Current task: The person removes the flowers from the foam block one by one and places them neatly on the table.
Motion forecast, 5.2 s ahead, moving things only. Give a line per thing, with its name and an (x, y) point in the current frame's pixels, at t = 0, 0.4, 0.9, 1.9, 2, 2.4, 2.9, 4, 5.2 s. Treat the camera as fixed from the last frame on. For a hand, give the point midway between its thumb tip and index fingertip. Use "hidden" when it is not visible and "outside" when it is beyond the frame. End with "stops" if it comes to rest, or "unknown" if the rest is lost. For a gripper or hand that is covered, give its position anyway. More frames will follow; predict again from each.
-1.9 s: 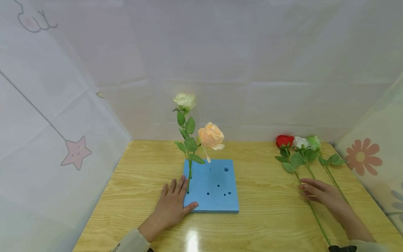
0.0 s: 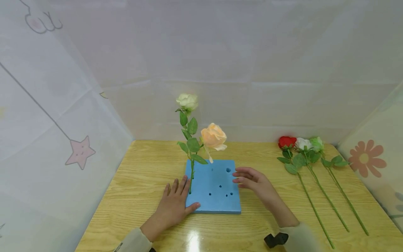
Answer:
peach rose: (196, 152) (196, 152) (196, 152) (196, 152) (196, 152) (196, 152) (196, 152) (196, 150) (213, 142)
right hand: (232, 174) (221, 174) (210, 174) (198, 175) (197, 175) (192, 175) (184, 174) (183, 170) (201, 162)

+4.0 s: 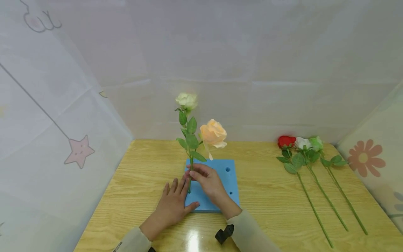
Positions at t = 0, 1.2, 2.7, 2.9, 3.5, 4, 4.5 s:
peach rose: (196, 149) (212, 141) (241, 152) (245, 154) (263, 156) (269, 159) (273, 160)
right hand: (183, 169) (201, 161) (234, 172) (238, 173) (256, 175) (263, 176) (269, 177)

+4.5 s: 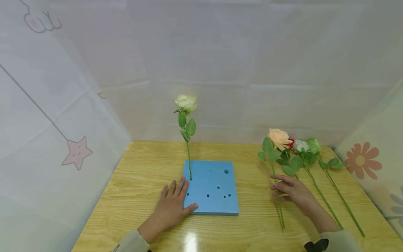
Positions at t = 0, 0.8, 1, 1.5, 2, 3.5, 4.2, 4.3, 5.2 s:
right hand: (268, 179) (271, 179) (270, 179) (270, 177) (270, 177) (269, 170) (243, 165) (239, 165) (211, 161)

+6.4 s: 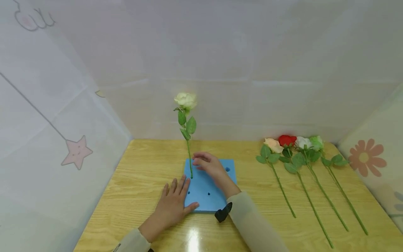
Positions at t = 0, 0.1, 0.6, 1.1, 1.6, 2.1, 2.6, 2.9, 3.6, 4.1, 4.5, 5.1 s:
pale yellow rose: (187, 132) (187, 132) (187, 132) (185, 133) (185, 130) (193, 128) (198, 129) (203, 131) (221, 138) (234, 142) (242, 145) (249, 148)
right hand: (188, 157) (187, 157) (182, 155) (181, 156) (182, 154) (186, 153) (192, 155) (197, 157) (215, 164) (229, 167) (236, 169) (243, 172)

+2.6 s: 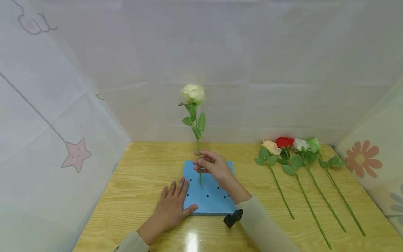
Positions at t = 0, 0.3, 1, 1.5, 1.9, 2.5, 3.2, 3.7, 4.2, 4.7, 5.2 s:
pale yellow rose: (197, 131) (202, 133) (220, 140) (232, 144) (240, 146) (247, 149) (255, 157) (258, 163) (259, 165) stops
right hand: (191, 156) (196, 159) (213, 165) (228, 168) (234, 170) (242, 173) (249, 178) (254, 181) (256, 182) stops

